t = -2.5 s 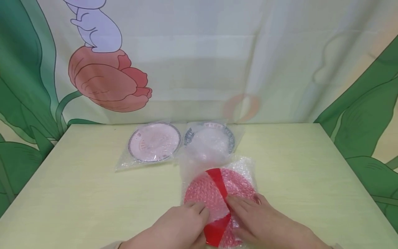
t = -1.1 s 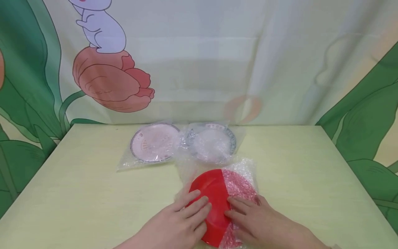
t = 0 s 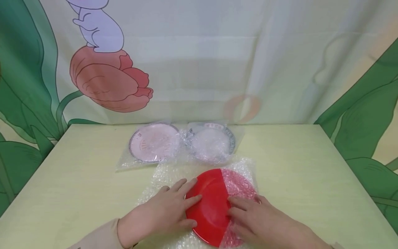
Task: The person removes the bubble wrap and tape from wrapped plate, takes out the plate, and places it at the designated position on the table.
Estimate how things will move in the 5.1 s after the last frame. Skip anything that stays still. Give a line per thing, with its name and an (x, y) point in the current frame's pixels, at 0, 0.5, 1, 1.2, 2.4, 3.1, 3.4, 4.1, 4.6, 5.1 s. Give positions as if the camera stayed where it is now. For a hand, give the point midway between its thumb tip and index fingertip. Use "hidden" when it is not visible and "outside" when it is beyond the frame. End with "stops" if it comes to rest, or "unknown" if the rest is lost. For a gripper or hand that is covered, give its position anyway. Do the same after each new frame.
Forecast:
red plate: (221, 207) (221, 207) (221, 207) (221, 207) (221, 207) (221, 207) (221, 207) (221, 207) (222, 206) (248, 169)
left hand: (194, 202) (195, 205) (194, 206) (194, 206) (194, 207) (194, 206) (194, 206) (189, 199) (180, 191) (175, 200)
right hand: (221, 218) (234, 198) (247, 188) (253, 183) (263, 199) (248, 233) (247, 227) (240, 194) (239, 188) (264, 165)

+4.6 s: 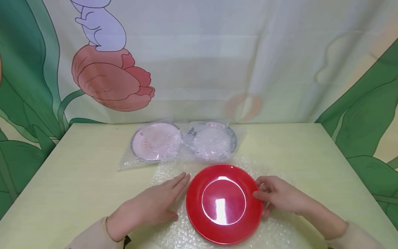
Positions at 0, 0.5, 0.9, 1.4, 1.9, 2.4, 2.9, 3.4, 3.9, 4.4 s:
red plate: (225, 204) (250, 168) (270, 145) (281, 144) (288, 143) (294, 144) stops
left hand: (182, 189) (177, 199) (174, 208) (176, 209) (174, 215) (175, 215) (175, 215) (176, 218) (175, 215) (180, 214)
right hand: (241, 186) (265, 164) (280, 149) (290, 148) (295, 149) (301, 151) (302, 153) (304, 149) (268, 151) (228, 146)

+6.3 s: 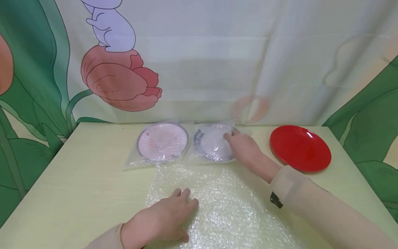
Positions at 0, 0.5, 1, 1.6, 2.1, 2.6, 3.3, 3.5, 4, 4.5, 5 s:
white plate with teal lettered rim: (218, 143) (221, 140) (224, 152) (226, 177) (228, 182) stops
clear bubble wrap sheet: (218, 144) (220, 141) (223, 152) (227, 177) (229, 182) stops
left hand: (187, 215) (188, 214) (188, 212) (186, 202) (181, 196) (209, 193) (219, 196) (220, 195) (222, 196) (218, 195) (216, 182)
right hand: (222, 138) (226, 134) (232, 145) (235, 166) (234, 176) (226, 185) (228, 197) (227, 198) (226, 201) stops

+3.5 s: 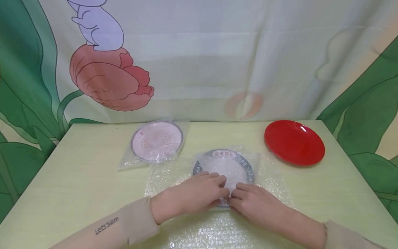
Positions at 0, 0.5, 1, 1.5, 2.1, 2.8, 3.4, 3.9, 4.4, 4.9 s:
left hand: (215, 192) (217, 193) (214, 192) (211, 179) (210, 181) (214, 179) (205, 189) (206, 191) (206, 192) (205, 194)
right hand: (222, 194) (221, 198) (223, 198) (223, 199) (226, 177) (220, 177) (214, 185) (213, 188) (213, 186) (211, 181)

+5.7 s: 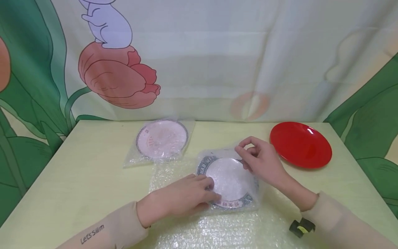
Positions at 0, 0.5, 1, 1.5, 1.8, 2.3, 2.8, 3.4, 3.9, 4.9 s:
left hand: (209, 194) (215, 169) (212, 161) (214, 159) (214, 160) (214, 159) (214, 158) (202, 151) (190, 158) (174, 175)
right hand: (228, 148) (231, 148) (230, 160) (236, 168) (230, 176) (228, 179) stops

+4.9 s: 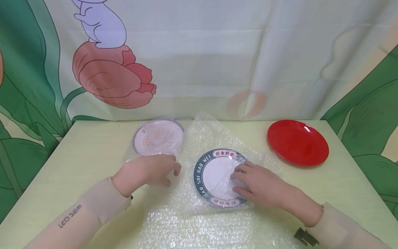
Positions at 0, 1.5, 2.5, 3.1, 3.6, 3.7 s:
clear bubble wrap sheet: (219, 174) (220, 174) (221, 175) (221, 176) (223, 183) (223, 183)
left hand: (171, 174) (200, 183) (198, 183) unknown
right hand: (225, 179) (236, 177) (252, 192) (244, 180) (248, 218) (246, 216)

